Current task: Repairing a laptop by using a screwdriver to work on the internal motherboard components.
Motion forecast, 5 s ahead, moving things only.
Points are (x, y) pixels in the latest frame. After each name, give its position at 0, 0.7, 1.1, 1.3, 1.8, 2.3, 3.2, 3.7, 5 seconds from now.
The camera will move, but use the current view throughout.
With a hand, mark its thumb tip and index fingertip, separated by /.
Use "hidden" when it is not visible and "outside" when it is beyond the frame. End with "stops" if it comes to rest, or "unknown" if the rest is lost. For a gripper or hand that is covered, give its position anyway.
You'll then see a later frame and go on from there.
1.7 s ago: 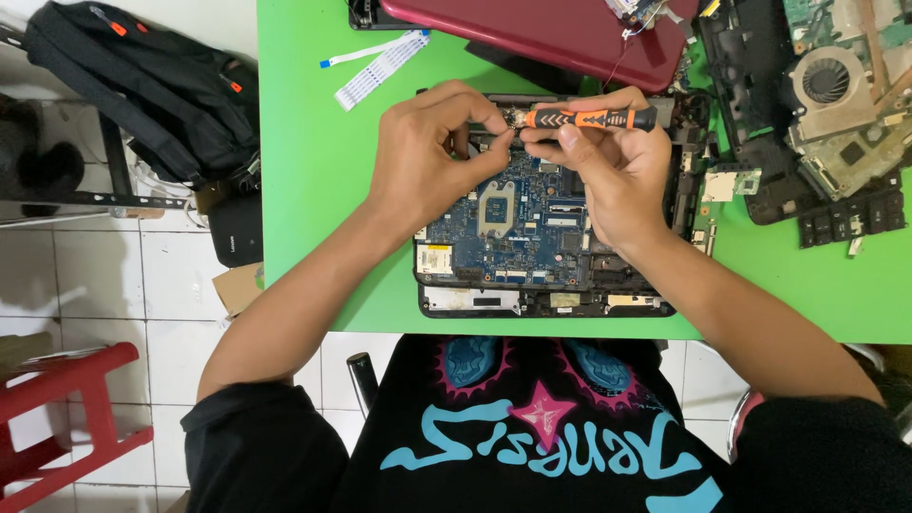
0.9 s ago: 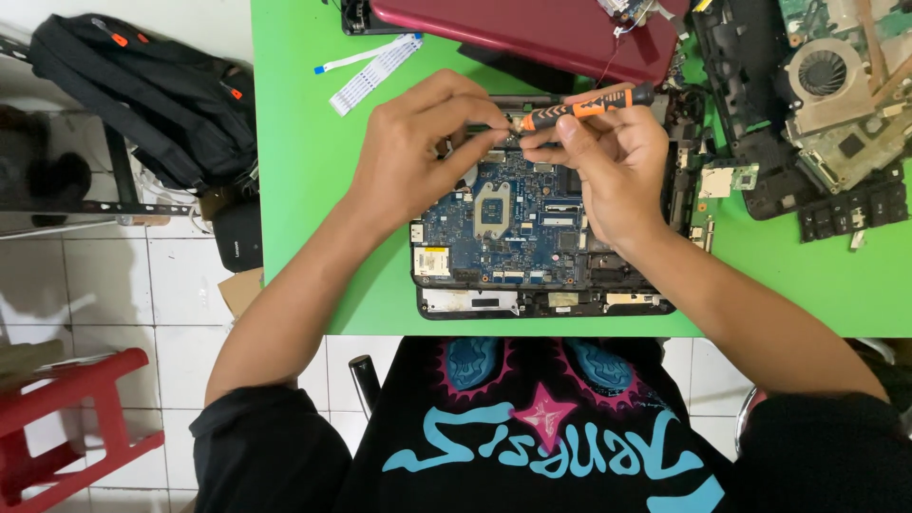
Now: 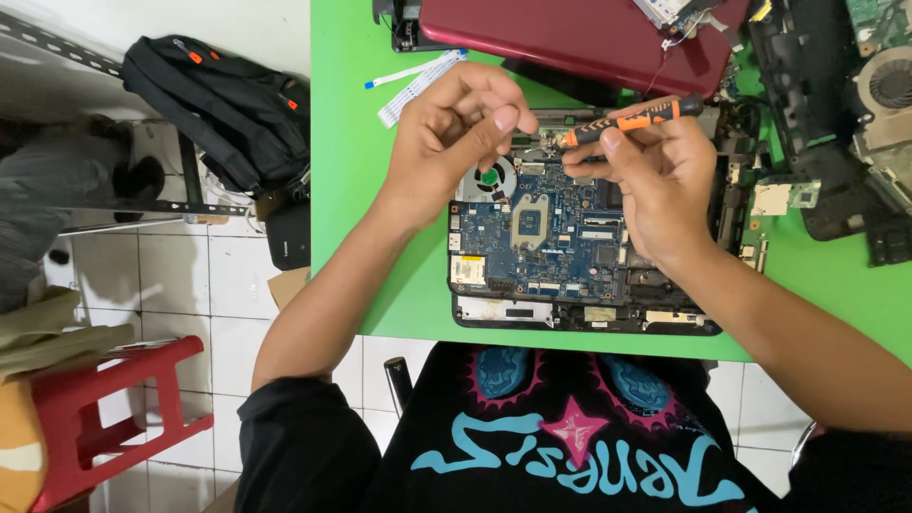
left hand: (510, 114)/(518, 99) (461, 67)/(449, 50) (435, 46)/(434, 26) (432, 47)/(446, 38) (526, 133)/(529, 121) (544, 162)/(544, 137) (544, 156)/(544, 144) (538, 157)/(549, 133) (535, 144)/(545, 140)

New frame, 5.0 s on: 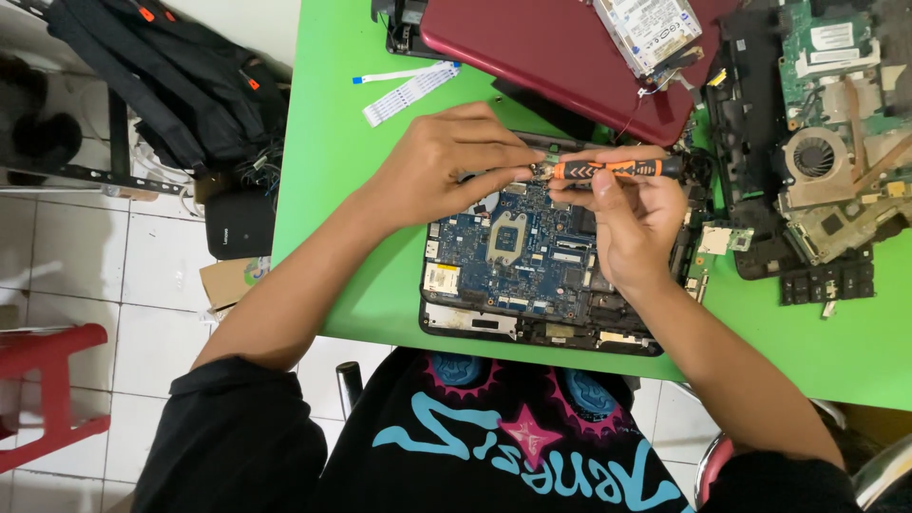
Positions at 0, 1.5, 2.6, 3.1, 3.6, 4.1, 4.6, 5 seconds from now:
left hand: (534, 168)/(543, 166) (534, 174)/(535, 173) (532, 174)/(537, 170) (530, 170)/(540, 166) (525, 160)/(534, 151) (530, 166)/(538, 153) (536, 176)/(538, 162) (535, 190)/(540, 163)

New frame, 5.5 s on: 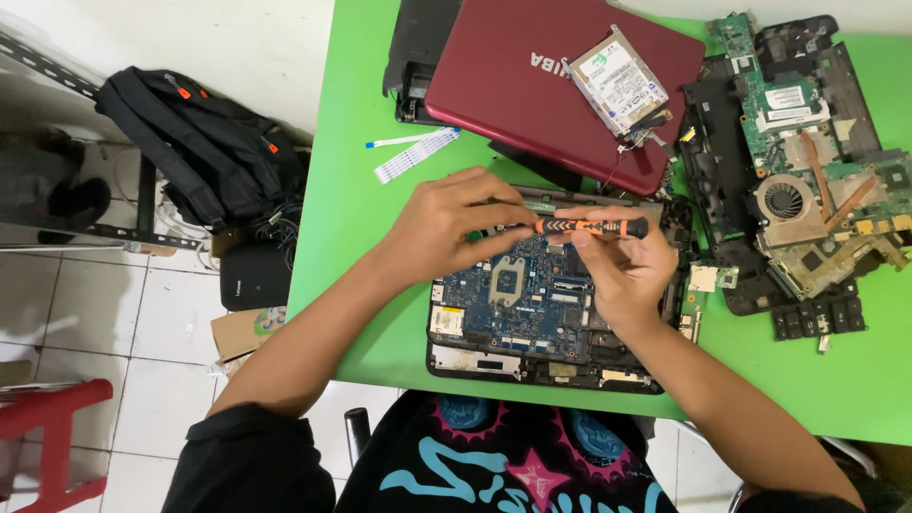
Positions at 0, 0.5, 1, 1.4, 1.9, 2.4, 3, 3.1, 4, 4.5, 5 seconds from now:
orange and black screwdriver: (587, 227) (568, 238) (627, 216) (630, 220) (633, 212) (627, 211) (614, 208) (614, 209) (603, 202) stops
left hand: (533, 231)/(532, 226) (521, 219)/(521, 214) (523, 219)/(526, 186) (529, 226)/(530, 173) (537, 233)/(534, 174) (538, 233)/(537, 184) (533, 232)/(532, 193) (534, 232)/(532, 194) (531, 216)/(539, 215) (536, 221)/(537, 223) (533, 219)/(533, 216)
right hand: (576, 235)/(586, 220) (558, 243)/(570, 232) (620, 218)/(632, 204) (625, 223)/(634, 209) (630, 222)/(635, 206) (633, 219)/(629, 204) (621, 217)/(613, 200) (619, 218)/(612, 200) (615, 214)/(600, 201) (619, 216)/(607, 199) (619, 216)/(608, 200)

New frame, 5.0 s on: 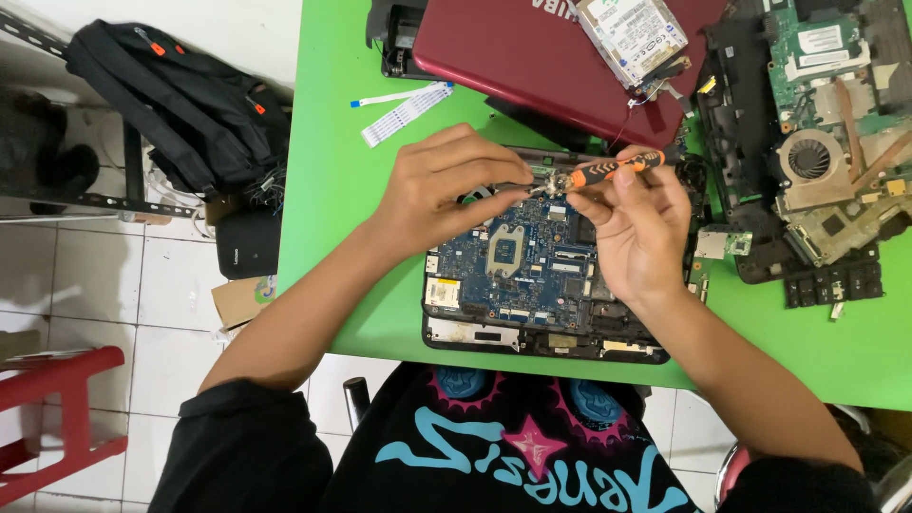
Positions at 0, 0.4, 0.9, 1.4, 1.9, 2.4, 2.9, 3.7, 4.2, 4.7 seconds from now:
orange and black screwdriver: (613, 168) (614, 167) (617, 166) (622, 174) (600, 171) (597, 170) (629, 160) (634, 169) (630, 168) (624, 164)
left hand: (533, 186)/(532, 183) (528, 188)/(529, 190) (535, 194)/(535, 191) (519, 208)/(517, 192) (512, 206)/(511, 191) (514, 206)/(512, 190) (537, 209)/(535, 201) stops
right hand: (627, 180)/(616, 162) (630, 178)/(622, 160) (628, 177)/(621, 158) (609, 176)/(621, 169) (587, 176)/(597, 160) (584, 176)/(593, 159) (624, 166)/(622, 154) (619, 176)/(628, 167) (622, 174)/(626, 162) (620, 170)/(618, 159)

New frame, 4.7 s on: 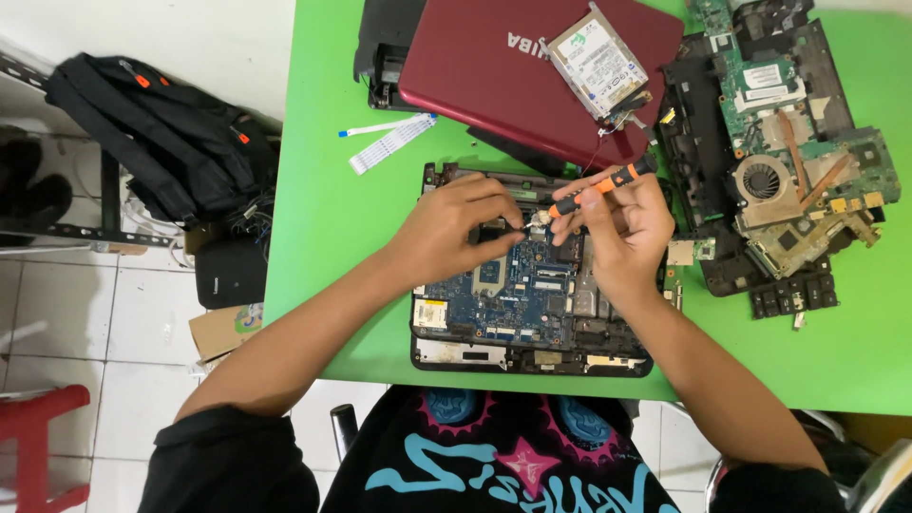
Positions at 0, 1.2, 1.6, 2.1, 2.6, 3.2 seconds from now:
orange and black screwdriver: (598, 188) (569, 193) (561, 196) (537, 192) (541, 191) (528, 187)
left hand: (519, 235)/(516, 226) (501, 224)/(506, 215) (500, 226)/(503, 216) (498, 230)/(496, 218) (499, 229)/(499, 217) (498, 220)/(498, 212)
right hand: (594, 193)/(593, 183) (556, 199)/(563, 182) (549, 203)/(556, 186) (514, 202)/(516, 157) (525, 194)/(520, 168) (539, 181)/(535, 166)

